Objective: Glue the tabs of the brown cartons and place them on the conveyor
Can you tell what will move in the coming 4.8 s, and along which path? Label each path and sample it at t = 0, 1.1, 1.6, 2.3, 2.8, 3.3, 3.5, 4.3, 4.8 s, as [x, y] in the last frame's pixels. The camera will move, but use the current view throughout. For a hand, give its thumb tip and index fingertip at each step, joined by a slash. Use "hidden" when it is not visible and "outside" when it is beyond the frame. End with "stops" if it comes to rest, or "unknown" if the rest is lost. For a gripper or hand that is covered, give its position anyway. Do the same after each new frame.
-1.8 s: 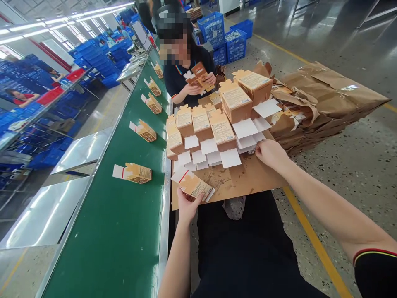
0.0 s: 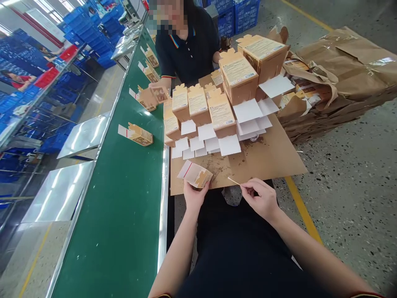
thin glue swab: [234, 181] [220, 178] [224, 178] [227, 178] [222, 181] [242, 177] [245, 179] [261, 153] [269, 139]
brown printed carton: [197, 175] [157, 152] stops
brown printed carton: [171, 124] [171, 124] [182, 140] [201, 166] [201, 168] [213, 172] [196, 173] [129, 123] [129, 123]
left hand: [210, 182]/[195, 173] [143, 135]/[142, 138] unknown
right hand: [242, 185]/[240, 190] [227, 183]/[229, 193] unknown

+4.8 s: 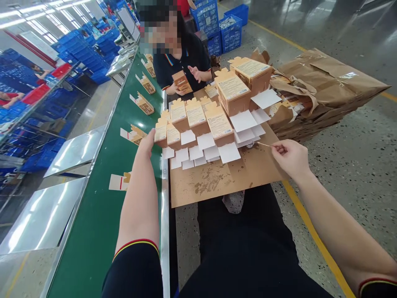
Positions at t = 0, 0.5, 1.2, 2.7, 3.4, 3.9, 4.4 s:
thin glue swab: [265, 145] [271, 171] [218, 195] [249, 176] [259, 177] [215, 183] [213, 183]
brown printed carton: [161, 132] [170, 150] [185, 180] [142, 136] stops
brown printed carton: hidden hidden [161, 137] [161, 137] [136, 167] [181, 182] [183, 181]
right hand: [272, 149]/[270, 150] [276, 177]/[276, 179] [224, 195]/[225, 201] [256, 179]/[256, 186] [264, 181]/[264, 186] [220, 185]/[221, 191] [218, 186]/[219, 192]

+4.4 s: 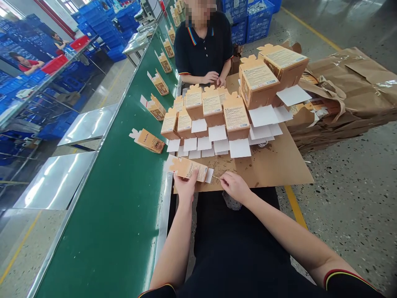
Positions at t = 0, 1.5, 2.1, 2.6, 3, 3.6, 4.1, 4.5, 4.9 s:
thin glue swab: [216, 177] [245, 181] [252, 178] [272, 174] [278, 168] [276, 163] [274, 158] [242, 183] [234, 183]
brown printed carton: [189, 170] [184, 173] [136, 185] [153, 128] stops
brown printed carton: [170, 123] [170, 123] [170, 123] [170, 123] [175, 144] [180, 169] [179, 164] [201, 166] [204, 165]
left hand: [197, 170]/[183, 167] [196, 174]/[174, 167] [146, 178]/[120, 185] [144, 158]/[136, 156] unknown
right hand: [222, 180]/[222, 186] [252, 185]/[250, 190] [259, 183]/[258, 188] [278, 178]/[277, 182] [283, 173]/[282, 177] [267, 145]/[266, 148] [281, 162]/[279, 163] [249, 186]/[248, 191] [241, 185]/[239, 191]

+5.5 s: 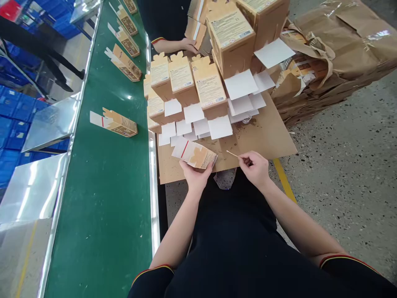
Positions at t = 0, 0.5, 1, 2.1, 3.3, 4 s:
thin glue swab: [233, 154] [235, 155] [237, 152] [262, 153] [265, 125] [220, 165]
brown printed carton: [197, 155] [204, 155] [133, 171] [91, 99] stops
brown printed carton: hidden [157, 108] [157, 108] [154, 104] [165, 161] [185, 154]
left hand: [211, 162]/[189, 157] [211, 164]/[192, 158] [159, 170]/[137, 177] [158, 105]/[156, 112] [178, 165]/[165, 156] [198, 158]/[183, 150]
right hand: [238, 158]/[237, 161] [241, 157]/[239, 161] [243, 156]/[244, 158] [267, 156]/[267, 158] [270, 126]/[270, 131] [227, 166]/[224, 172]

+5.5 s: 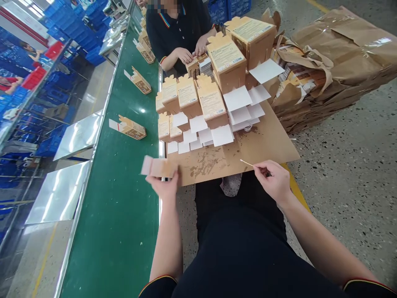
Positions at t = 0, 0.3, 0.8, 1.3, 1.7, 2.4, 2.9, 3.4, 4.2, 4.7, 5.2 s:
thin glue swab: [247, 163] [246, 159] [260, 159] [266, 139] [251, 151] [230, 170] [231, 164] [242, 164] [242, 160] [257, 159] [261, 133]
brown printed carton: [161, 168] [124, 190] [125, 123] stops
brown printed carton: [164, 127] [164, 127] [164, 127] [154, 100] [168, 166] [195, 160] [196, 161] [211, 164] [126, 189] [126, 127] [126, 127]
left hand: [176, 169]/[153, 174] [142, 183]/[119, 196] [138, 139]/[133, 139] [152, 104]/[155, 109] [173, 173]/[168, 160] [207, 166]/[194, 159] [210, 168]/[194, 160] [222, 174]/[204, 162] [144, 187]/[122, 196] [157, 130]/[155, 130] [160, 135]/[159, 134]
right hand: [255, 166]/[253, 171] [254, 162]/[252, 167] [267, 162]/[267, 166] [272, 142]/[270, 146] [251, 126]/[254, 132] [238, 171]/[236, 176] [239, 167]/[237, 172] [250, 166]/[248, 171] [250, 163]/[249, 168] [266, 162]/[264, 166] [267, 135]/[266, 139]

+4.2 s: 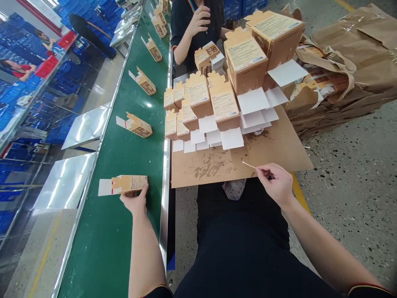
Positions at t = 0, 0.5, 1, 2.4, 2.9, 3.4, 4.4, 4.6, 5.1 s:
thin glue swab: [249, 165] [266, 165] [272, 137] [222, 174] [241, 165] [247, 167] [264, 166] [271, 166] [270, 133]
brown printed carton: [130, 185] [135, 125] stops
brown printed carton: [171, 124] [171, 124] [167, 124] [187, 160] [202, 164] [163, 168] [124, 170] stops
brown printed carton: hidden hidden hidden [171, 125] [171, 125] [171, 125] [169, 127] [169, 127] [167, 162]
left hand: [147, 183]/[125, 191] [164, 127]/[162, 127] [166, 132]/[166, 131] [197, 165]/[188, 158] [215, 173]/[198, 164] [178, 172]/[158, 169] unknown
right hand: [258, 168]/[256, 173] [275, 169]/[273, 173] [278, 140]/[277, 145] [227, 174]/[226, 180] [248, 168]/[246, 173] [255, 170]/[253, 176] [272, 169]/[271, 173] [278, 170]/[277, 173] [280, 138]/[277, 139]

